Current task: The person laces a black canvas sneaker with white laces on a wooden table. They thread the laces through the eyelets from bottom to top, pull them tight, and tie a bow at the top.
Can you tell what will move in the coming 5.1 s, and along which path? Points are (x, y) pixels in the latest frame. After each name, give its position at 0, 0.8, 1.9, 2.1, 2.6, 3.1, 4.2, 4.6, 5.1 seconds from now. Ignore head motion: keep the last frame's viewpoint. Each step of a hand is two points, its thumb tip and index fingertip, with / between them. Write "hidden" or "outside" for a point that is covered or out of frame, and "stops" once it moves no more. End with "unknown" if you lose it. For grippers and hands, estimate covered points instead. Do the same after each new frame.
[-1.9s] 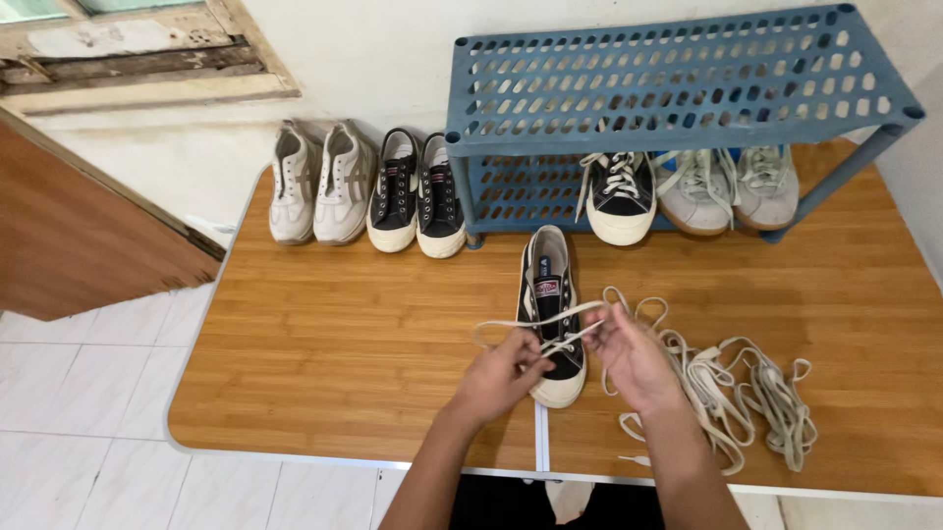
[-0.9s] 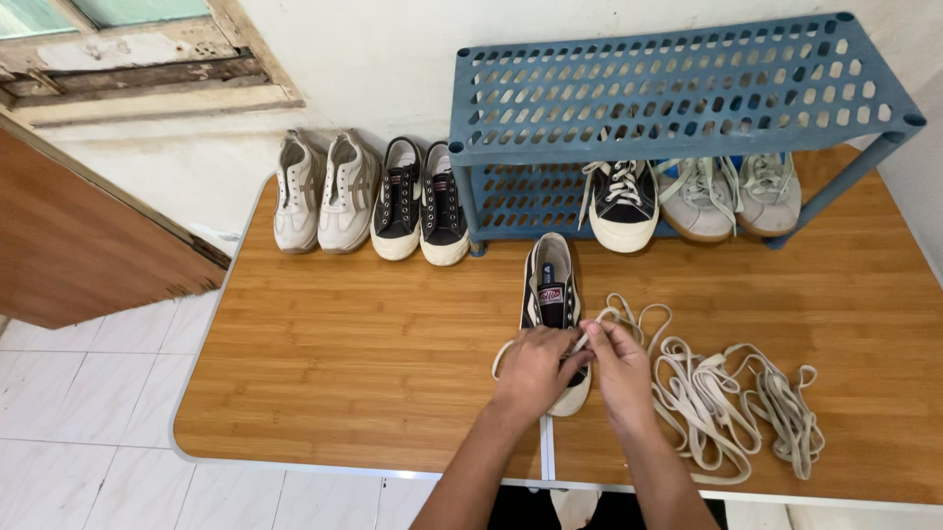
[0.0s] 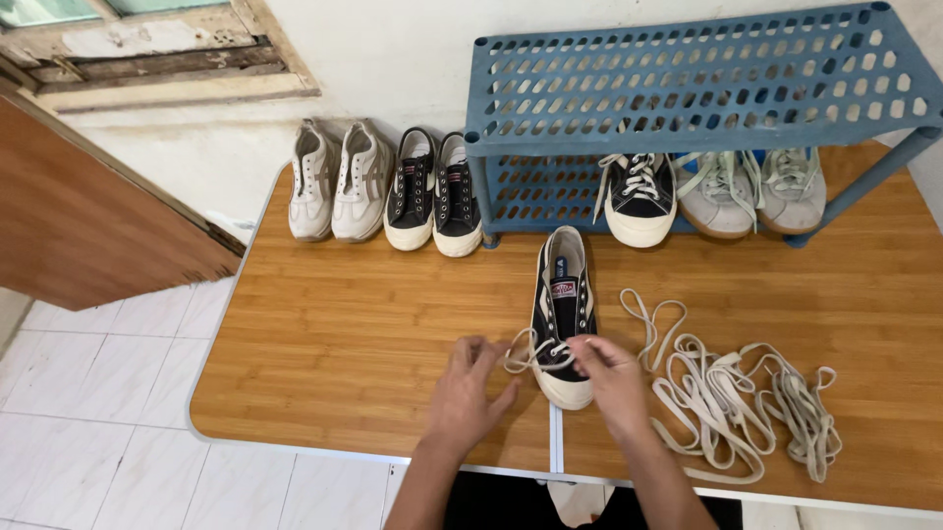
white shoelace: (550, 353) (552, 351) (582, 340) (584, 342) (585, 343) (592, 331) (588, 329) (568, 337) (588, 327)
left hand: (516, 382)/(505, 345) (522, 349)/(525, 341) (575, 332)/(572, 325) (576, 332)/(571, 325) (581, 333)/(581, 321) (571, 345)/(551, 313) (565, 344)/(549, 315) (562, 346)/(545, 314) (557, 344)/(543, 315)
right hand: (577, 344)/(568, 341) (577, 350)/(575, 344) (590, 335)/(589, 329) (589, 336)/(589, 329) (594, 330)/(592, 321) (666, 314)/(663, 314) (662, 321)/(669, 310) (584, 331)/(588, 318) (668, 318)/(671, 308)

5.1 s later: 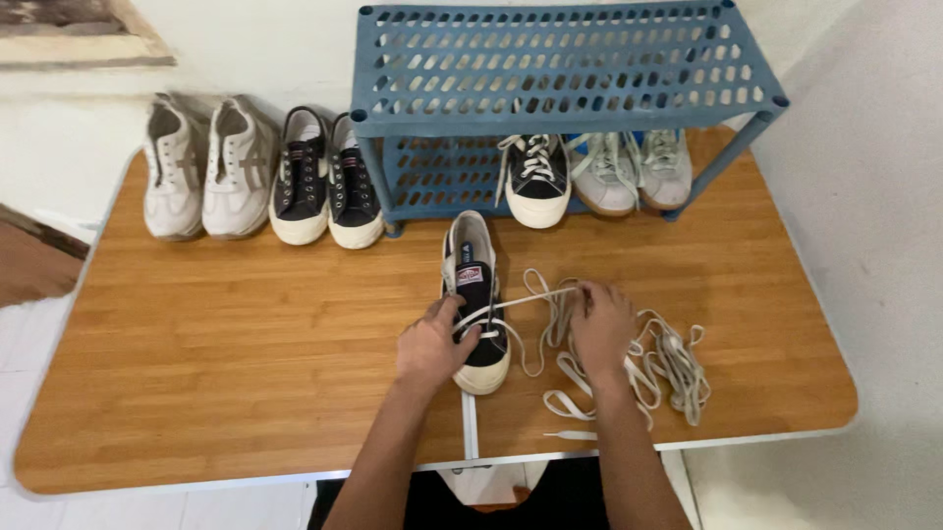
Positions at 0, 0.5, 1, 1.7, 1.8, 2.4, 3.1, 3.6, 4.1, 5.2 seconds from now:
white shoelace: (504, 309) (485, 313) (498, 309) (489, 318) (488, 318) (486, 323) (495, 320) (500, 309) (519, 299) (511, 304)
left hand: (475, 329)/(459, 301) (476, 324)/(460, 297) (475, 328)/(457, 303) (476, 328)/(459, 301) (477, 331)/(459, 302) (466, 329)/(464, 299) (458, 321)/(456, 310) (482, 324)/(477, 294) (479, 318)/(474, 310) (509, 321)/(514, 306)
right hand: (576, 294)/(579, 284) (497, 315)/(495, 284) (562, 286)/(564, 279) (506, 310)/(510, 305) (510, 306)/(515, 302) (502, 324)/(516, 305) (518, 319)/(532, 315) (533, 313)/(526, 290) (587, 280)/(593, 269) (524, 300)/(512, 262)

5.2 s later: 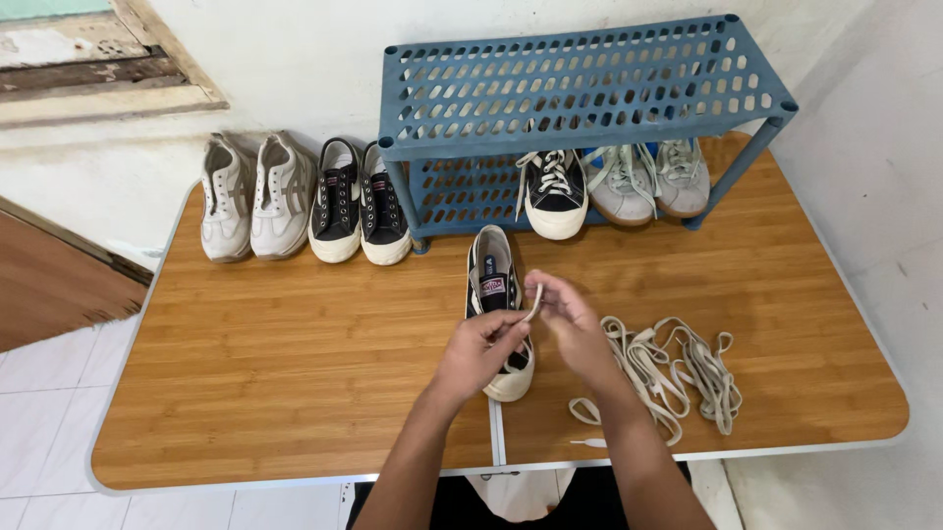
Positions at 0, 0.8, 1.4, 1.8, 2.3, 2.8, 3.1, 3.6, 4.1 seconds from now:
white shoelace: (530, 312) (524, 348) (504, 328) (512, 325) (502, 323) (502, 327) (492, 326) (490, 334) (491, 335)
left hand: (529, 328)/(534, 314) (486, 325)/(478, 324) (487, 306)/(496, 308) (496, 321)/(491, 305) (490, 320)/(477, 303) (482, 319)/(470, 320) (471, 316)/(468, 316) (475, 317)/(474, 323) (481, 328)/(481, 322)
right hand: (543, 309)/(531, 272) (592, 293)/(580, 288) (515, 348)/(502, 351) (540, 327)/(531, 321) (511, 324)/(510, 321) (511, 309)/(513, 304) (504, 311)/(502, 298) (492, 320)/(493, 317) (497, 323)/(496, 320)

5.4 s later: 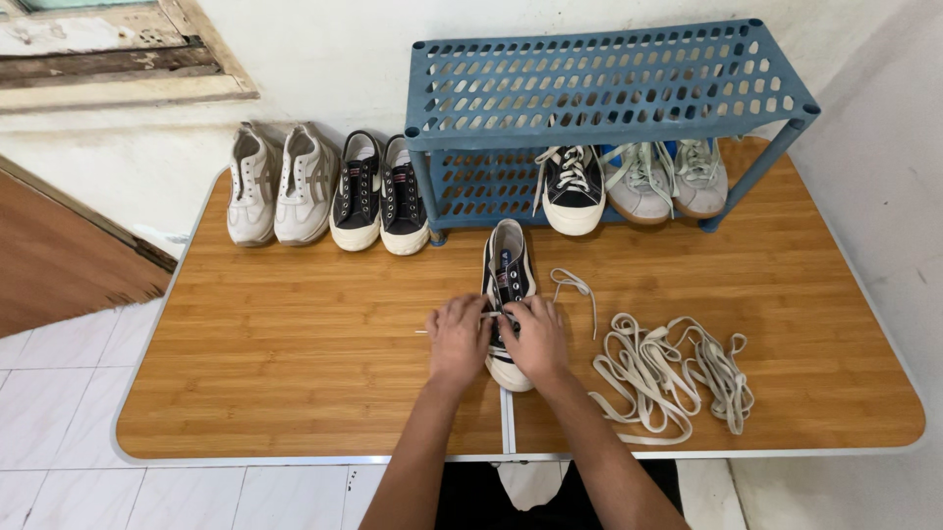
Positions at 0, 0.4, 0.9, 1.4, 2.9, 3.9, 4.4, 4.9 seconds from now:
white shoelace: (491, 317) (485, 311) (470, 300) (491, 316) (497, 316) stops
left hand: (484, 322)/(481, 300) (465, 310)/(460, 307) (438, 304)/(420, 288) (491, 318)/(490, 311) (493, 323)/(491, 315) (495, 318)/(493, 300) (450, 308)/(449, 302) (451, 321)/(450, 300)
right hand: (500, 320)/(507, 308) (501, 321)/(507, 309) (501, 321)/(508, 310) (504, 323)/(510, 310) (504, 323)/(510, 312) (512, 322)/(517, 296) (533, 312)/(530, 299) (535, 310)/(533, 302)

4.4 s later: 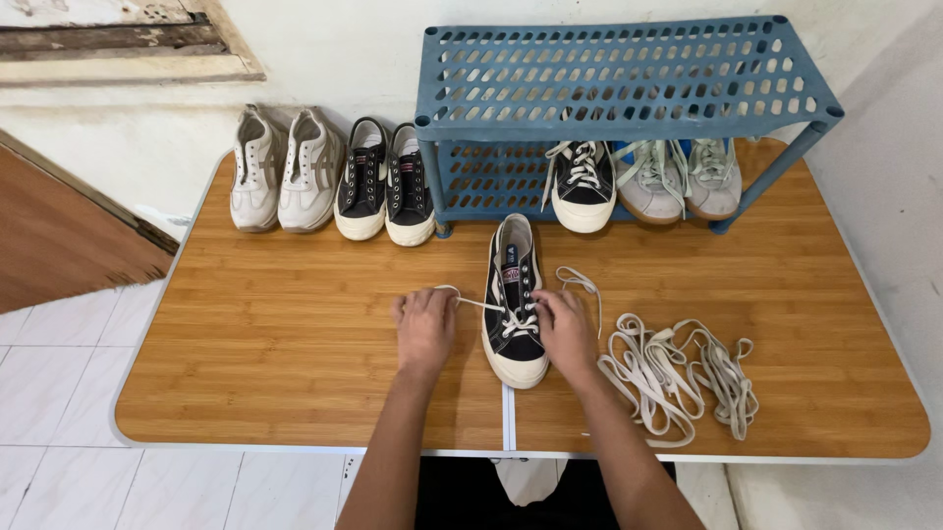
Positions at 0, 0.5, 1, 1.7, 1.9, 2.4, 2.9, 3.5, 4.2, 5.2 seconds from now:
white shoelace: (507, 314) (506, 315) (512, 314) (511, 309) (517, 312) (539, 307) (543, 329) (507, 322) (509, 316) (488, 304)
left hand: (453, 301)/(453, 295) (454, 314)/(453, 293) (482, 311)/(478, 306) (418, 305)/(413, 296) (449, 305)/(440, 282) (525, 320)/(522, 315) (504, 364)/(501, 353) (494, 299)/(502, 301) (508, 318)/(487, 293) (497, 313)/(495, 298)
right hand: (537, 307)/(534, 294) (539, 305)/(537, 297) (545, 301)/(546, 297) (586, 306)/(586, 294) (608, 287)/(615, 280) (587, 301)/(589, 290) (652, 269)/(648, 268) (536, 358)/(511, 348) (526, 315)/(525, 308) (508, 306)/(509, 294)

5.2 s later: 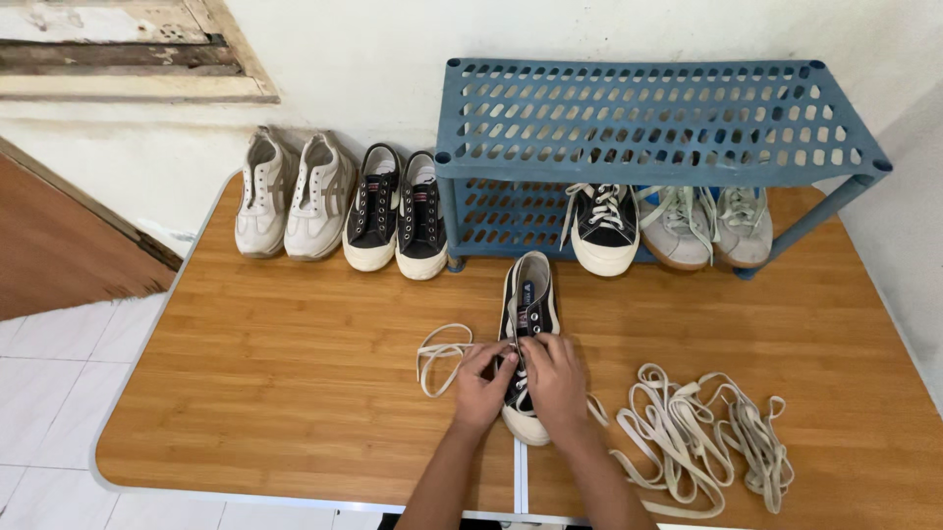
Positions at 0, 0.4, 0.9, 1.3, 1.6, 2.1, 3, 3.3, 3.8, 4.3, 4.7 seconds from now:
white shoelace: (502, 347) (492, 346) (466, 346) (460, 349) (442, 341) (487, 346) (514, 362) (514, 362) (485, 348) (514, 354) (506, 351)
left hand: (512, 357)/(510, 341) (474, 343)/(477, 341) (419, 355)/(423, 350) (424, 359)/(400, 335) (505, 352)/(503, 337) (472, 342)/(468, 337) (498, 358)/(497, 326) (496, 349)/(498, 324) (452, 373)/(435, 339) (497, 342)/(496, 334) (488, 345)/(488, 334)
right hand: (525, 351)/(525, 338) (511, 359)/(525, 337) (513, 358)/(529, 339) (514, 358)/(525, 340) (515, 359)/(526, 340) (511, 358)/(524, 335) (532, 383)/(549, 334) (521, 391)/(544, 331) (530, 388)/(540, 331) (537, 388)/(532, 340) (535, 385)/(539, 330)

